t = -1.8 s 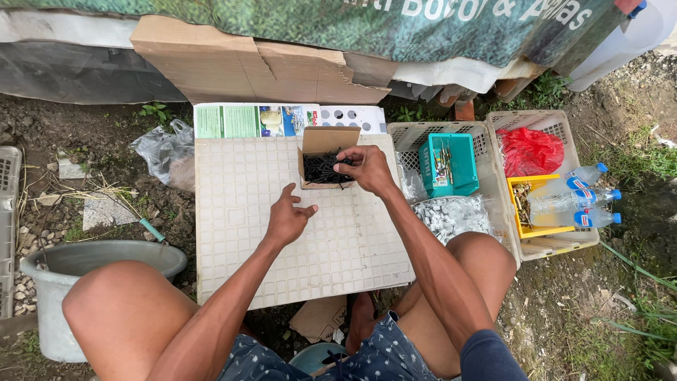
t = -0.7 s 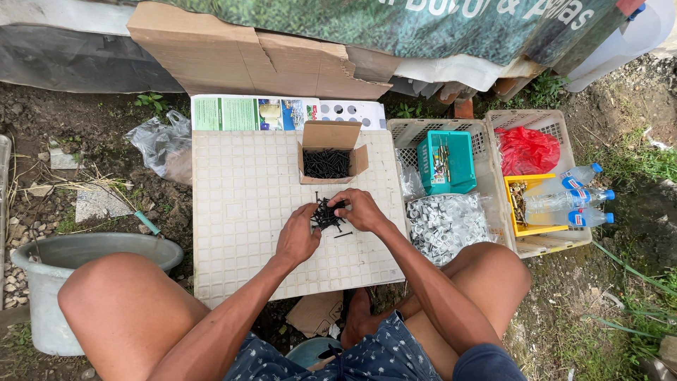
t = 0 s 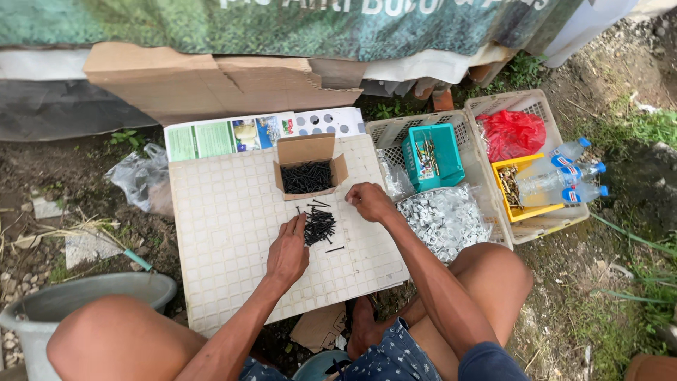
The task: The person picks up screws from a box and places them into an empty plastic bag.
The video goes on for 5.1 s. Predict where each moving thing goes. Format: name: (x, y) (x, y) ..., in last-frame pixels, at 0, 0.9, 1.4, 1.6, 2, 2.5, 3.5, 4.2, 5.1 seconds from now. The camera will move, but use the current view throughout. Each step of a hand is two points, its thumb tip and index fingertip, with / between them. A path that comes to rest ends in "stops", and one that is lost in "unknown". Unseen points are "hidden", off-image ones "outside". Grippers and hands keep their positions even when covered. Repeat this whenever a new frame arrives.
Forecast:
small clear plastic bag: hidden hidden (397, 164) (381, 176) (320, 237) (295, 235) (312, 232) stops
left hand: (303, 248)/(304, 214) (294, 274)/(288, 239) (293, 262)/(282, 232) (302, 250)/(294, 229) (324, 246)/(320, 229) (296, 239)/(296, 234) (308, 237)/(305, 231) stops
right hand: (351, 201)/(348, 200) (393, 169)/(399, 170) (396, 160)/(399, 166) (381, 173)/(380, 171) (330, 230)/(325, 232) (334, 241)/(334, 237) (326, 216)/(324, 205) (316, 211)/(315, 205) (315, 218)/(312, 213)

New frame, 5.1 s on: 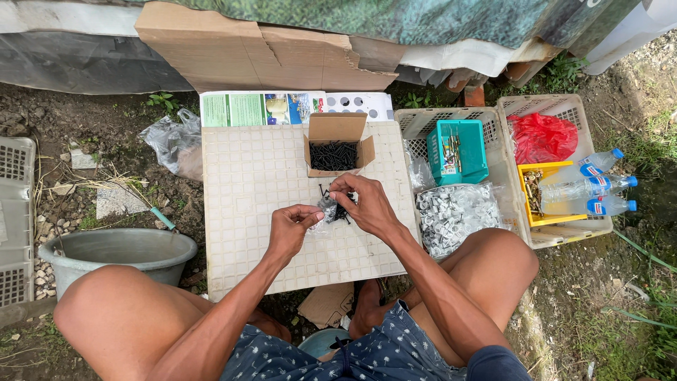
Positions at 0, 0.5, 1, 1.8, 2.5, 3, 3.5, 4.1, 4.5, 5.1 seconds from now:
small clear plastic bag: (326, 212) (330, 220) (332, 227) (331, 218) (330, 225) (321, 212) (329, 206) (329, 207) (331, 209) (322, 207)
left hand: (325, 215)/(322, 209) (335, 219)/(329, 211) (329, 218)/(326, 221) (328, 214)/(324, 211) (326, 216)/(325, 211) (332, 220)/(325, 201) (332, 221)/(326, 220) (332, 216)/(323, 215) (330, 209)/(331, 206) (315, 200)/(317, 195)
right hand: (334, 194)/(331, 190) (327, 198)/(327, 191) (316, 207)/(313, 204) (326, 199)/(315, 194) (323, 211)/(320, 209) (320, 208)/(317, 198) (330, 195)/(323, 181) (327, 206)/(327, 201) (324, 201)/(320, 190) (340, 211)/(343, 212)

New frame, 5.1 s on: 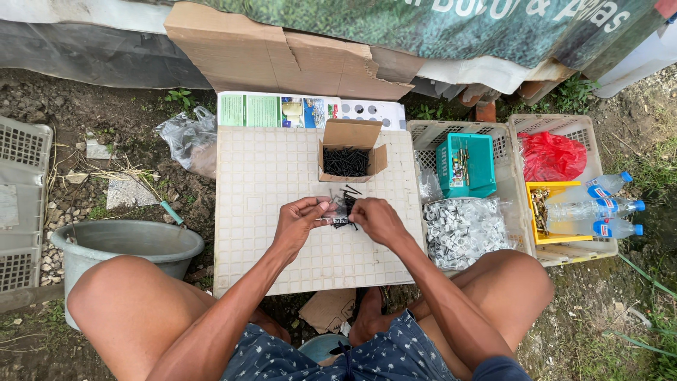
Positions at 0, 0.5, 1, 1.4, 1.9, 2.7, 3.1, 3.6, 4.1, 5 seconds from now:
black screw: hidden hidden (363, 191) (350, 190) (348, 190) (337, 200) (343, 212) hidden hidden hidden
left hand: (329, 204)/(330, 200) (334, 205)/(335, 200) (339, 210)/(336, 204) (338, 211)/(336, 206) (339, 212)/(337, 207) (337, 211)/(336, 208) (336, 209)/(336, 205) (339, 215)/(336, 206) (343, 221)/(339, 218) (341, 212)/(344, 213)
right hand: (351, 217)/(354, 218) (353, 223)/(351, 220) (362, 201)/(363, 197) (353, 197)/(352, 182) (350, 190)/(350, 181) (342, 205)/(339, 195) (345, 209)/(342, 195) (346, 208)/(342, 197) (347, 206)/(346, 185) (343, 205)/(337, 177)

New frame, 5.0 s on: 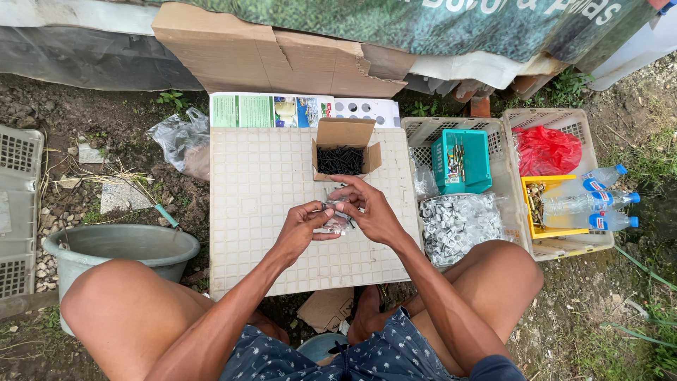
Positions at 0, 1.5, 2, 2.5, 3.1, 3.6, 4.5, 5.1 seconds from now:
black screw: hidden hidden (353, 182) (334, 193) (321, 203) hidden hidden hidden
left hand: (334, 211)/(338, 212) (332, 210)/(333, 204) (331, 207)/(333, 198) (328, 210)/(330, 201) (324, 212)/(327, 203) (322, 208)/(326, 203) stops
right hand: (336, 205)/(330, 176) (342, 230)/(346, 227) (359, 179)/(354, 177) (343, 192)/(339, 189) (323, 198)/(321, 194) (319, 195)/(320, 201) (333, 200)/(333, 176) (342, 234)/(343, 234)

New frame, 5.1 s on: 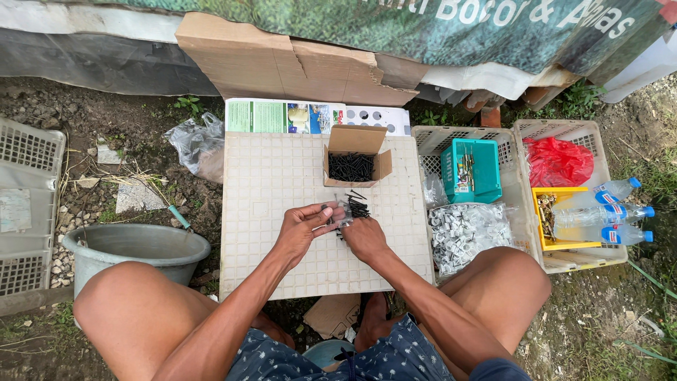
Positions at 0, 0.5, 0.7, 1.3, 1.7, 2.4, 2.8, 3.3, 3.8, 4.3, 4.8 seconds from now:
black screw: hidden hidden hidden (349, 197) (351, 197) (338, 206) hidden hidden hidden hidden hidden
right hand: (351, 240)/(352, 240) (349, 227)/(353, 230) (347, 225)/(350, 229) (355, 214)/(353, 200) (358, 195)/(357, 185) (339, 208)/(339, 210) (344, 204)/(339, 214) (340, 210)/(339, 220) (357, 231)/(357, 229) (358, 227)/(361, 229) (358, 226)/(354, 224)

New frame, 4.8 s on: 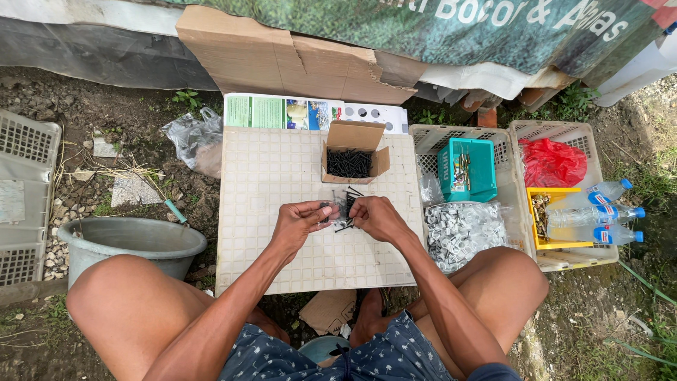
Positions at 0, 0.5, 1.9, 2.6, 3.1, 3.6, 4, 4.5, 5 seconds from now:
black screw: (348, 221) (353, 189) hidden hidden hidden hidden hidden hidden hidden
right hand: (356, 221)/(352, 219) (359, 187)/(354, 183) (347, 221)/(336, 188) (346, 223)/(341, 181) (342, 223)/(341, 192) (340, 219)/(339, 197) (340, 220)/(340, 199) (337, 207)/(339, 194) (343, 224)/(346, 222)

